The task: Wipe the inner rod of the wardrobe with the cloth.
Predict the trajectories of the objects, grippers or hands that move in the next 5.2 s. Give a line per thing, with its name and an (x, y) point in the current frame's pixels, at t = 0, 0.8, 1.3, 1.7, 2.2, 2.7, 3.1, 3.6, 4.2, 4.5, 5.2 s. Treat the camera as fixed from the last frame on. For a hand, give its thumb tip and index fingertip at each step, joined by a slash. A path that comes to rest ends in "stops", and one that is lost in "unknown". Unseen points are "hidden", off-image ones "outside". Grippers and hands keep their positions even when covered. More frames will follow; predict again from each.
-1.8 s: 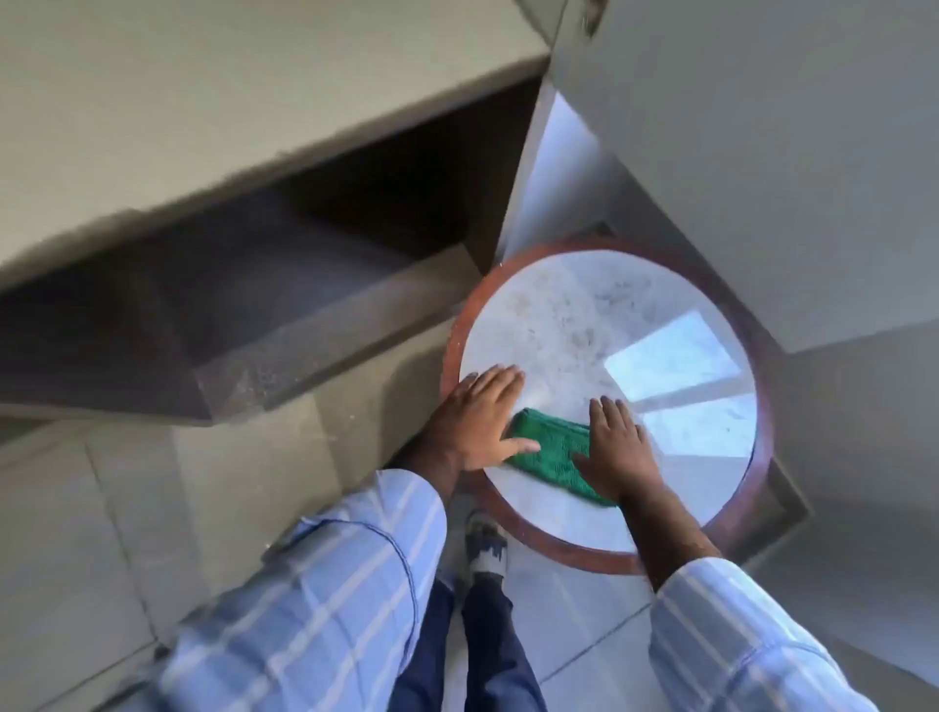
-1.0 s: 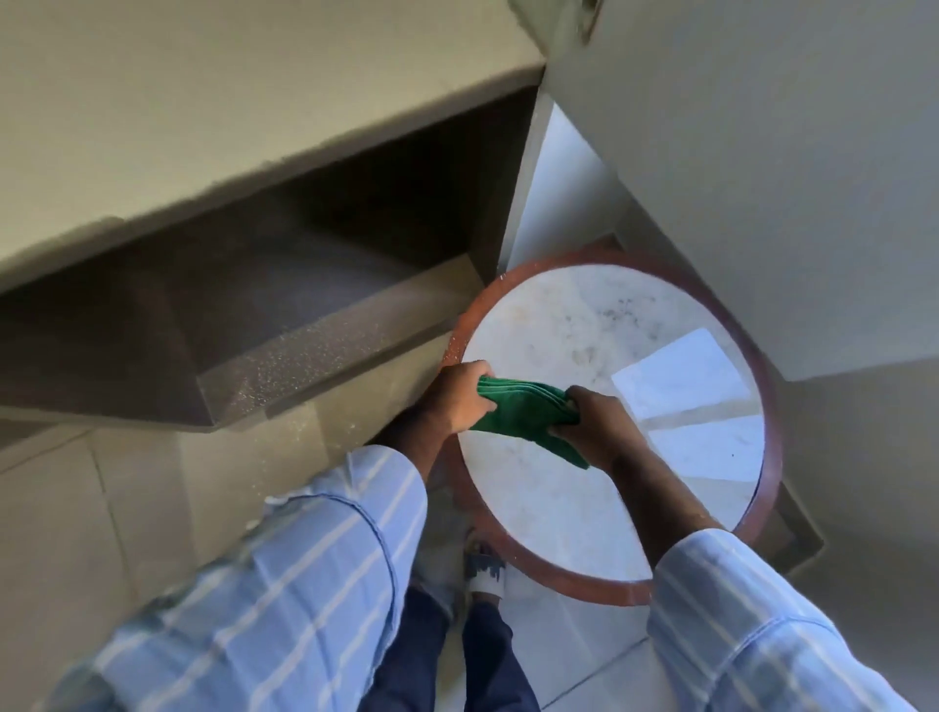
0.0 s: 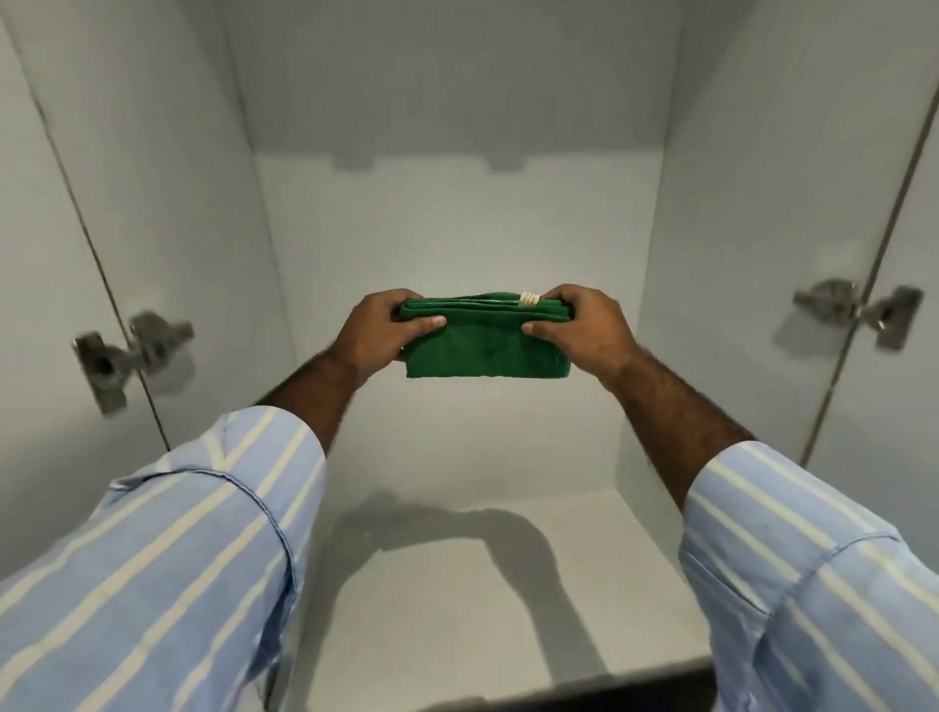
green cloth: (486, 336) outside outside outside outside outside outside outside outside outside outside
left hand: (439, 323)/(431, 320) outside outside outside outside outside outside outside outside outside outside
right hand: (522, 328)/(534, 311) outside outside outside outside outside outside outside outside outside outside

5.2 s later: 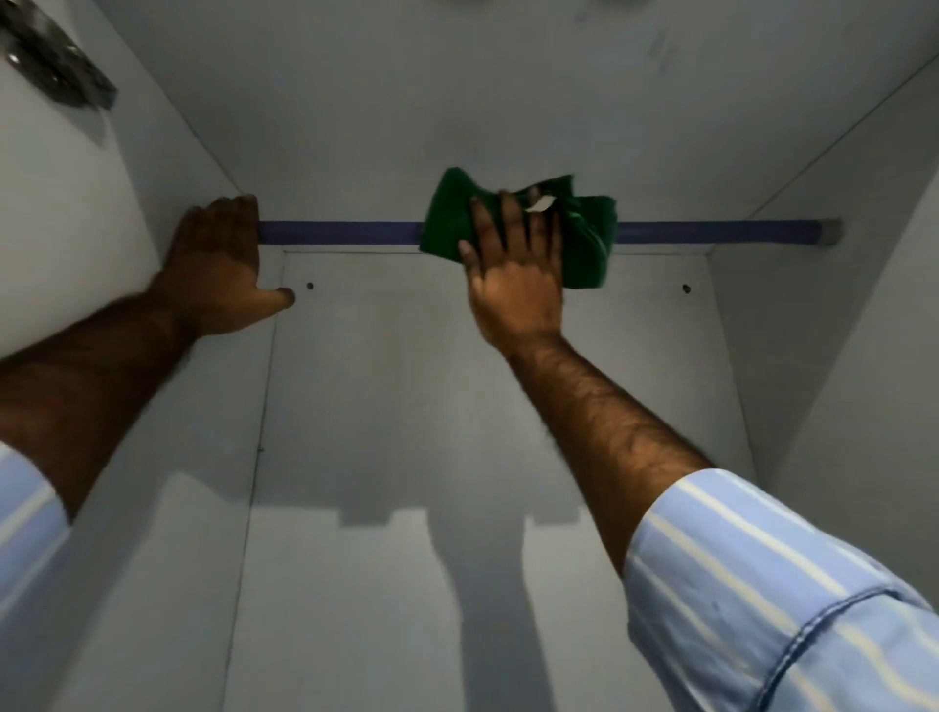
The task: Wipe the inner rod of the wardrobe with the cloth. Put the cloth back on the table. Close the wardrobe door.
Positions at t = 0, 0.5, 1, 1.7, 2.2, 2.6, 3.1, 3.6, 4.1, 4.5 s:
green cloth: (519, 229) (384, 230) (387, 226) (439, 527) hidden hidden hidden hidden hidden hidden
left hand: (287, 295)/(245, 202) (283, 184)/(297, 230) (325, 222)/(298, 202) (365, 462)/(356, 471) unknown
right hand: (468, 242)/(484, 198) (353, 265)/(341, 207) (421, 244)/(483, 207) (557, 449)/(570, 457) unknown

